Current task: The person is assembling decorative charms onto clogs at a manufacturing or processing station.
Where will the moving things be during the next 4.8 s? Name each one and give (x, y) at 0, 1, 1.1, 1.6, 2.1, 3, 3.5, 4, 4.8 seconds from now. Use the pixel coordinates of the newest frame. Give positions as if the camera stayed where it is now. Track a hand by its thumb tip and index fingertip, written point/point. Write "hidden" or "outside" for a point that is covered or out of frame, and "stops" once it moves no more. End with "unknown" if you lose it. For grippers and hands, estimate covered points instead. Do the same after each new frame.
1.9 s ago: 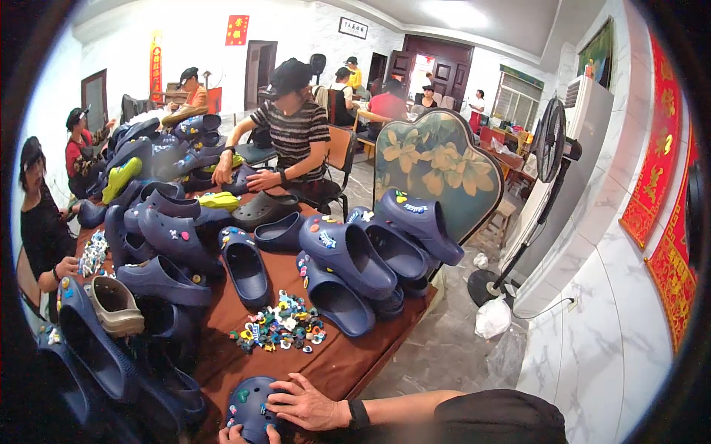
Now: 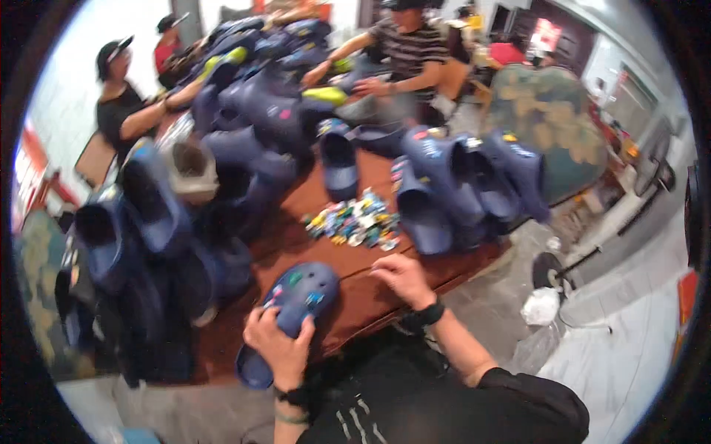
right hand: (371, 274)/(372, 268) (307, 298)/(306, 291) (308, 297)/(307, 289) (310, 295)/(304, 286) (344, 275)/(340, 254) (382, 260)/(383, 252) (371, 259)/(372, 251) (380, 259)/(378, 255) (336, 295)/(327, 288)

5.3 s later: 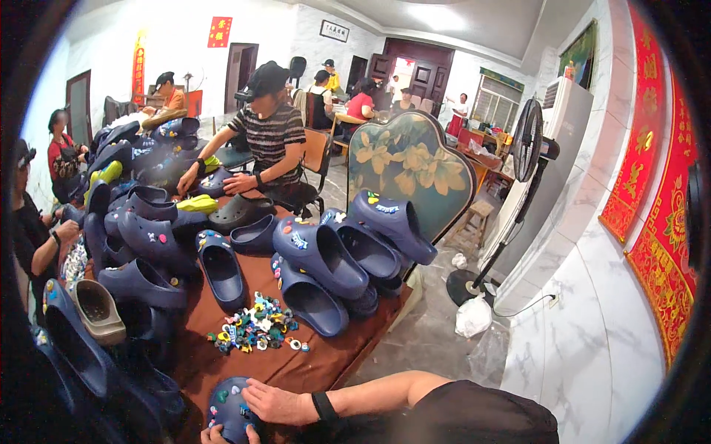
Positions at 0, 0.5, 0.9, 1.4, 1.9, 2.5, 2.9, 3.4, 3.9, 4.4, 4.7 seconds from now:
navy clog decorated with charms: (232, 413) (228, 405) (234, 396) (232, 396) (233, 401) (234, 402) (235, 402) (234, 413) (237, 426) stops
left hand: (248, 426)/(214, 422) (243, 422)/(212, 419) (247, 424)/(215, 422) (245, 423)/(213, 420) (245, 423)/(213, 420) (244, 424)/(213, 421) (246, 424)/(214, 420) (249, 426)/(213, 422) (254, 425)/(223, 424) outside outside
right hand: (256, 407)/(248, 397) (240, 394)/(243, 385) (242, 399)/(229, 386) (236, 395)/(235, 390) (245, 399)/(246, 393) (242, 395)/(236, 375) (241, 396)/(234, 376) (243, 397)/(236, 378) (249, 393)/(241, 373) (256, 397)/(257, 372) (273, 397)/(278, 388)

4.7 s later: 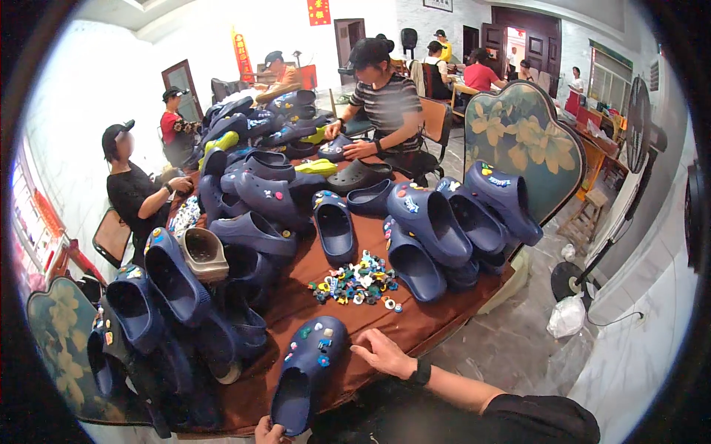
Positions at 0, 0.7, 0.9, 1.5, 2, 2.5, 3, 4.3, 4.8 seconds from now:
navy clog decorated with charms: (308, 372) (340, 278) (358, 225) (360, 196) stops
black clog with heel strap: (359, 175) (359, 175) (359, 175) (359, 175) (359, 175) (359, 175) (362, 172) (311, 341) (306, 359)
left hand: (280, 422)/(277, 415) (325, 368)/(311, 354) (305, 372)/(299, 368) (308, 378)/(305, 378) (305, 382)/(301, 374) (299, 401)/(300, 400) (296, 423)/(295, 421) (347, 384)/(307, 361) (299, 389)/(280, 369)
right hand: (353, 350)/(360, 343) (357, 325)/(357, 301) (375, 246)/(372, 240) (371, 255)/(371, 250) (383, 254)/(391, 249) (380, 152)/(386, 152) (393, 169)/(394, 170) (324, 359)/(331, 350) (397, 190)/(398, 188)

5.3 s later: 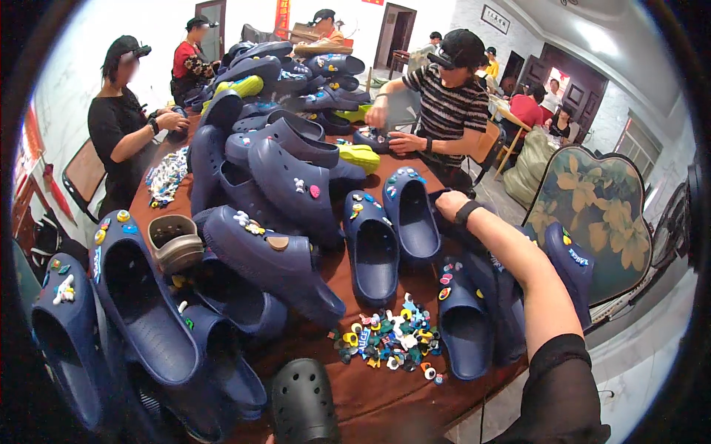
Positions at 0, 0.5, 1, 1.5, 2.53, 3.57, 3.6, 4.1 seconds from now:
black clog with heel strap: (304, 405) (305, 410) (313, 414) (303, 420) (296, 390) (297, 402) (297, 402) (289, 391)
plain navy clog: (447, 213) (496, 176) (391, 296) (376, 240) (374, 252) stops
left hand: outside/(273, 436) outside/(277, 436) outside/(273, 427) outside/(259, 440) outside/(277, 441) outside/(273, 428) outside/(273, 427) outside/(311, 430)
right hand: (441, 210)/(442, 211) (481, 180)/(482, 176) (448, 285)/(439, 279) (400, 235)/(397, 234) outside outside/(394, 436) outside/(391, 438) outside/(310, 438)

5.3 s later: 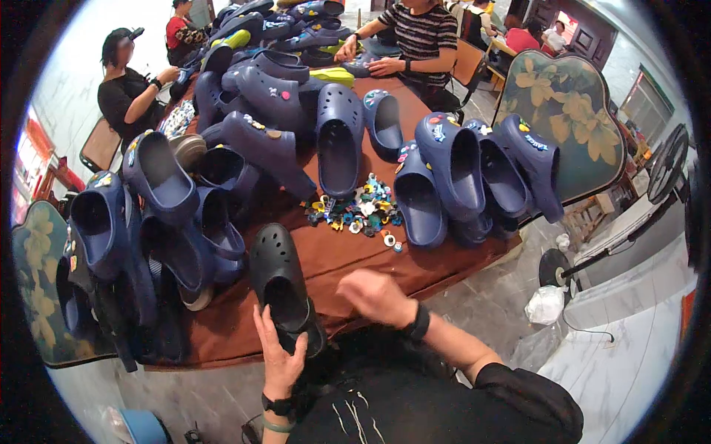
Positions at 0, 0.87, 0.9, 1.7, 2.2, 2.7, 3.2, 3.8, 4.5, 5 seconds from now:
black clog with heel strap: (283, 286) (314, 303) (313, 304) (306, 314) (301, 305) (293, 311) (307, 326) (311, 324) (334, 287) (330, 286)
small white shoe charm: hidden (361, 244) (352, 248) hidden hidden (331, 274) (308, 301) (314, 305) hidden hidden
left hand: (301, 337)/(268, 307) (299, 334)/(292, 300) (298, 333)/(290, 300) (294, 333)/(280, 309) (274, 342)/(279, 331) (306, 337)/(288, 323) (335, 345)/(318, 338) (335, 344)/(320, 337) (320, 325)/(306, 314) (315, 333)/(295, 313)
right hand: (346, 294)/(345, 287) (370, 249)/(369, 240) (360, 252)/(358, 243) (297, 299)/(293, 298) (291, 257)/(294, 251) (331, 278)/(331, 270) (314, 303)/(313, 296) (321, 308)/(320, 305) (299, 314)/(300, 294) (299, 313)/(298, 291)

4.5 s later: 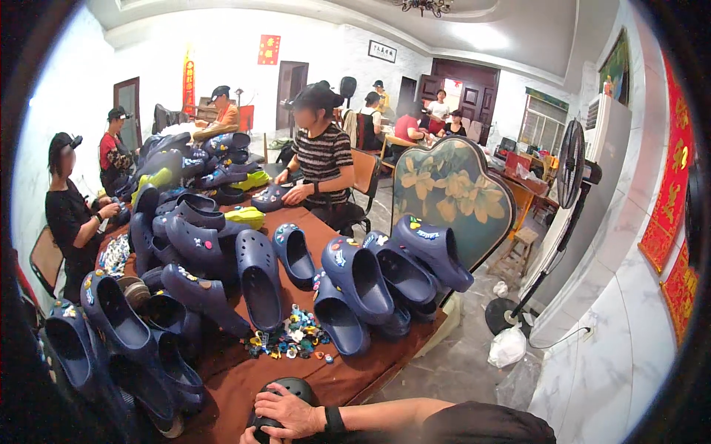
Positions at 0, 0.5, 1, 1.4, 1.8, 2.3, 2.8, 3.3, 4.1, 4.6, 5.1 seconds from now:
black clog with heel strap: (287, 402) (283, 402) (286, 401) (286, 404) (287, 404) (286, 402) (285, 404) (282, 418) (282, 419) (281, 417) (287, 426)
left hand: (286, 434)/(271, 428) (284, 442)/(261, 428) outside/(265, 439) outside/(267, 442) outside/(269, 442) outside/(269, 443) outside (262, 437)/(253, 417) (260, 429)/(268, 417) (267, 441)/(264, 415) outside/(256, 417)
right hand: (264, 429)/(260, 413) (264, 428)/(257, 411) (266, 432)/(268, 421) (264, 424)/(273, 418) (266, 430)/(274, 423) (267, 428)/(274, 422) (271, 430)/(273, 419) (266, 416)/(268, 411) (273, 399)/(271, 393) (274, 401)/(271, 396) (279, 389)/(275, 387)

